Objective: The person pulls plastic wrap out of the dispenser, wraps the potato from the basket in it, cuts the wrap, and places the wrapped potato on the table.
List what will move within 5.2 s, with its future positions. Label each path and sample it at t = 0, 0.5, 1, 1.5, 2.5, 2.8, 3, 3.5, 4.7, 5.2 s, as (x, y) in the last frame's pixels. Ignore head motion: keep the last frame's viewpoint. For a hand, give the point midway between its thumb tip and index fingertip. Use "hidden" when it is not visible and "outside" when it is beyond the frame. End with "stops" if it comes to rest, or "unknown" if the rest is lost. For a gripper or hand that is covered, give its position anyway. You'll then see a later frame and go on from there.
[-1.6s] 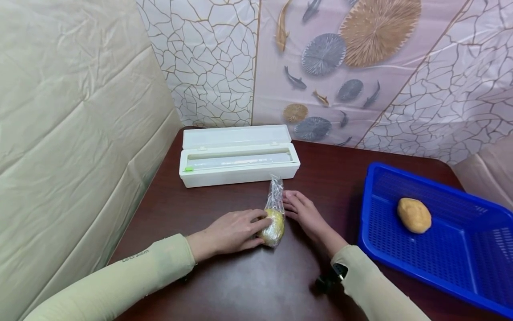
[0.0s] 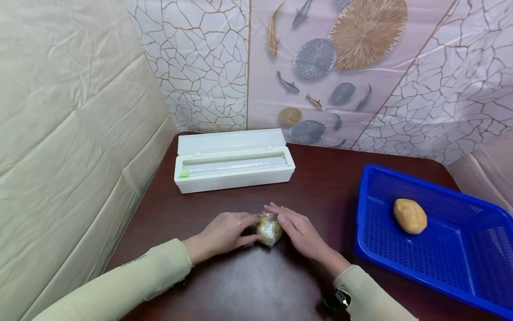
yellow-green potato in plastic wrap: (269, 229) (267, 233) (269, 232) (268, 230) (268, 223) (268, 219) (267, 217) (276, 220) (310, 199) (306, 195)
left hand: (266, 229) (265, 228) (267, 231) (267, 231) (265, 223) (265, 217) (265, 214) (268, 215) (241, 193) (241, 193)
right hand: (277, 211) (274, 226) (274, 231) (274, 229) (276, 224) (275, 218) (276, 216) (281, 216) (311, 188) (312, 196)

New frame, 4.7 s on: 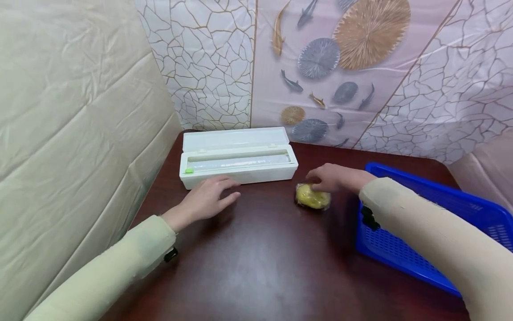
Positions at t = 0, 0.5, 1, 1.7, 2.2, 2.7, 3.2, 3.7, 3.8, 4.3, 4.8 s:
yellow-green potato in plastic wrap: (313, 196) (310, 192) (321, 186) stops
clear plastic wrap sheet: hidden hidden hidden hidden hidden hidden hidden (243, 164) (243, 163) (242, 158) (242, 150)
left hand: (245, 189) (245, 189) (240, 182) (214, 168) (211, 172) (209, 175) (210, 176) (211, 174) (211, 174) (209, 164) (208, 150)
right hand: (314, 185) (314, 193) (325, 186) (309, 168) (281, 165) (282, 165) (284, 168) (284, 163) (284, 161) (284, 155) (284, 142)

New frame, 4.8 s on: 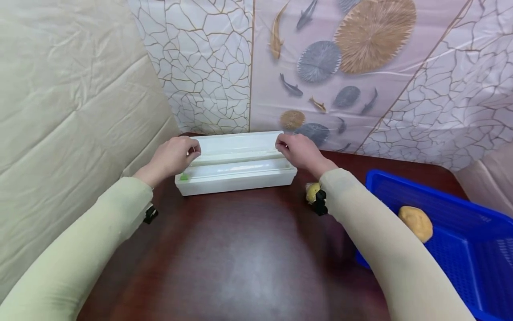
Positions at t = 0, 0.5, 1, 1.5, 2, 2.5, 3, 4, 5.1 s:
clear plastic wrap sheet: (239, 155) (237, 150) (236, 144) (235, 136) (236, 128) (239, 135) (244, 174) (242, 218) (241, 220)
left hand: (204, 155) (200, 142) (195, 126) (190, 110) (186, 92) (184, 113) (191, 184) (212, 254) (212, 253)
right hand: (283, 147) (286, 137) (291, 123) (295, 107) (302, 89) (311, 100) (317, 166) (301, 251) (294, 250)

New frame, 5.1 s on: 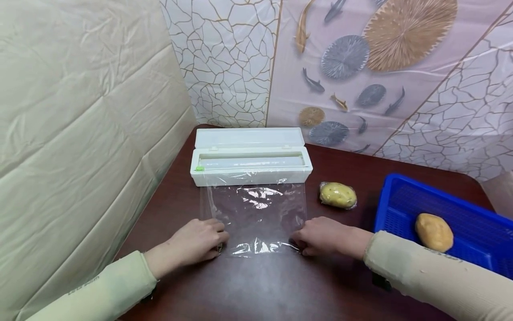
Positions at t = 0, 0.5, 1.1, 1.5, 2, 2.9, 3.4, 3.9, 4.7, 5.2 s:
orange-yellow potato: (434, 232) (434, 232) (434, 232) (434, 232) (434, 232) (442, 231) (428, 228) (432, 214) (313, 169) (262, 171)
clear plastic wrap sheet: (255, 215) (255, 214) (255, 215) (255, 213) (255, 212) (255, 212) (256, 212) (255, 209) (247, 209) (244, 208)
left hand: (224, 245) (236, 248) (239, 252) stops
right hand: (307, 249) (306, 246) (318, 234) (357, 210) (427, 203) (440, 224) (424, 225) (423, 213) (306, 166) (262, 166)

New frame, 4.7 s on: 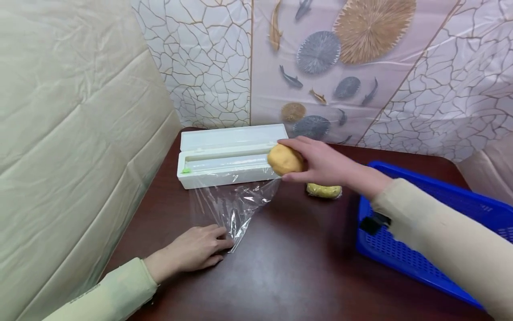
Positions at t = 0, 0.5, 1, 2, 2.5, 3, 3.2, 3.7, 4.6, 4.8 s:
orange-yellow potato: (285, 160) (243, 167) (240, 173) (250, 199) (246, 216) (247, 215) (249, 215) (247, 209) (248, 209) (249, 214)
left hand: (233, 249) (232, 249) (233, 250) (231, 252) (231, 254) (241, 246) (247, 241) (247, 233) (247, 232) (248, 237)
right hand: (287, 160) (245, 164) (240, 167) (253, 192) (252, 204) (258, 208) (264, 212) (275, 221) (282, 225) (282, 227)

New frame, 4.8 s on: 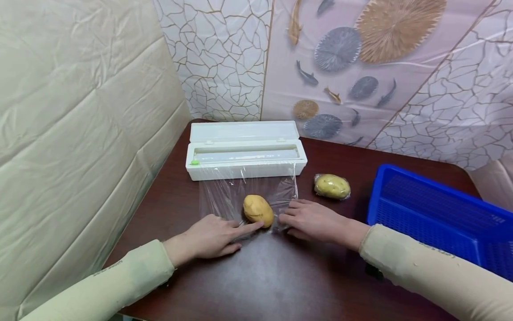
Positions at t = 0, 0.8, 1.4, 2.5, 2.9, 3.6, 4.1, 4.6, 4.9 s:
orange-yellow potato: (258, 210) (254, 211) (246, 206) (244, 204) (248, 207) (248, 208) (249, 204) (248, 200) (251, 207)
clear plastic wrap sheet: (244, 202) (241, 201) (243, 199) (244, 198) (244, 198) (246, 196) (248, 190) stops
left hand: (256, 234) (251, 239) (240, 245) (231, 240) (230, 235) (229, 223) (228, 207) (227, 197) (241, 211)
right hand: (290, 225) (260, 208) (251, 206) (252, 205) (256, 208) (286, 225) (286, 208) (281, 197) (280, 196)

